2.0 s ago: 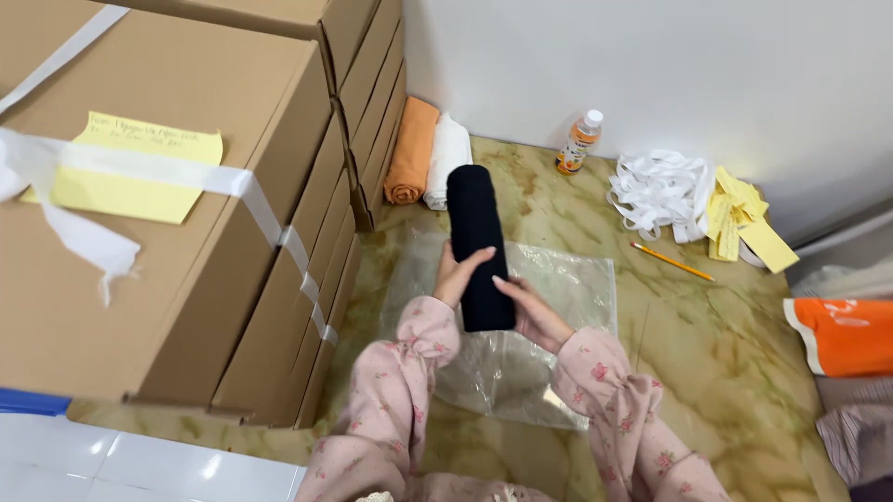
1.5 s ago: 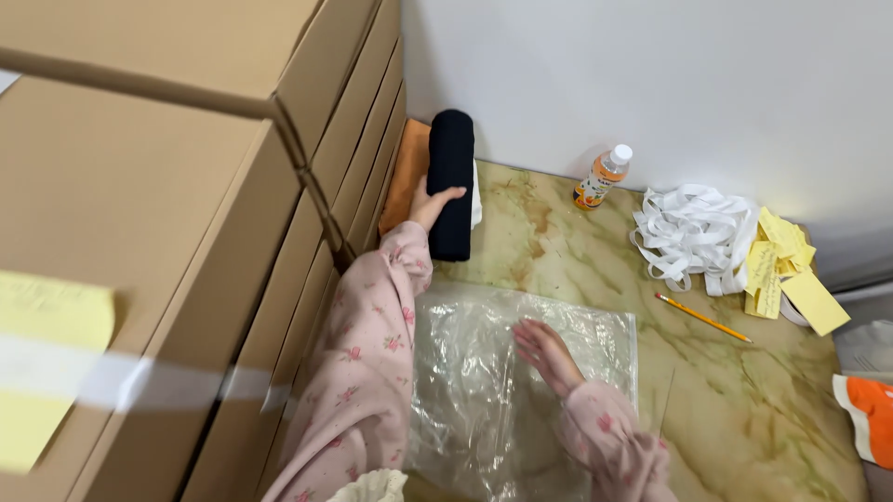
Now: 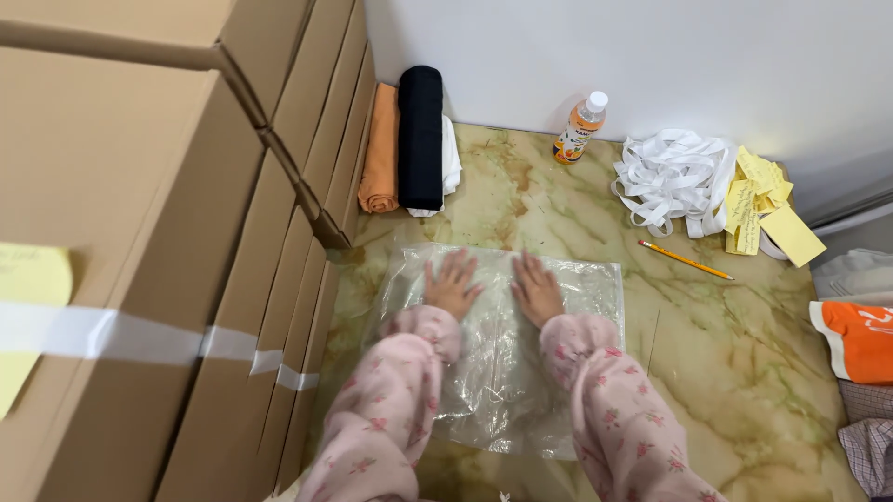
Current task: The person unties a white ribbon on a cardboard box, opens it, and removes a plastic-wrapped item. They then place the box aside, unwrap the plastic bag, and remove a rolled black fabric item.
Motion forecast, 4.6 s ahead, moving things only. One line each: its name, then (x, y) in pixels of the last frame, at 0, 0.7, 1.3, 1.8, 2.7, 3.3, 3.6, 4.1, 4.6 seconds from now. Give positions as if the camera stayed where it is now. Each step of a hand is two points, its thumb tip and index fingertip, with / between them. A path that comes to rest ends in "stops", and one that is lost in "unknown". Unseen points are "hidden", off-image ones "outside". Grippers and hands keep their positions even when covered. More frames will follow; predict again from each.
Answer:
left hand: (483, 283)/(475, 255) (417, 253)/(398, 232) (387, 239)/(382, 238) (433, 272)/(419, 249) (468, 371)/(461, 343) (399, 403)/(384, 370) (394, 404)/(380, 372) (379, 417)/(371, 428) (364, 404)/(363, 405)
right hand: (508, 282)/(512, 257) (575, 287)/(593, 263) (578, 288)/(593, 263) (547, 304)/(555, 282) (505, 383)/(509, 351) (443, 440)/(436, 411) (559, 436)/(560, 401) (587, 444)/(594, 410) (513, 441)/(519, 409)

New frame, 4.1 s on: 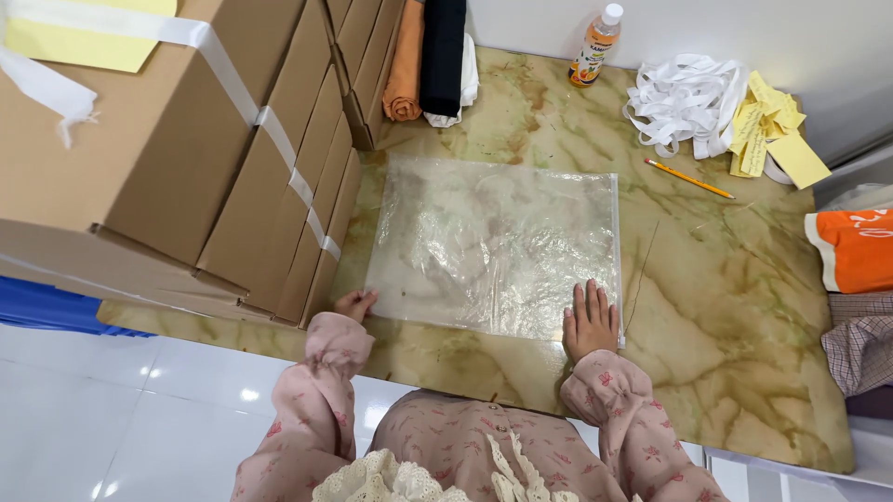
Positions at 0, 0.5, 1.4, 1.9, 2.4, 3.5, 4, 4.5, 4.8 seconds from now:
clear plastic bag: (495, 248) (495, 247) (540, 244) (542, 251) (552, 240) (547, 241) (558, 246) (545, 257) (543, 262)
left hand: (381, 285)/(374, 295) (370, 274)/(368, 278) (574, 273)/(575, 273) (520, 254)/(518, 233) (531, 251)/(530, 228) (520, 190)/(517, 167) (530, 279)/(533, 250) (511, 272)/(505, 245) (500, 247)/(494, 242)
right hand: (565, 311)/(575, 284) (498, 305)/(506, 280) (598, 261)/(591, 272) (599, 276)/(597, 282) (587, 255)/(609, 242) (568, 247)/(583, 222) (543, 232)/(545, 237) (593, 306)/(616, 289) (588, 303)/(594, 307)

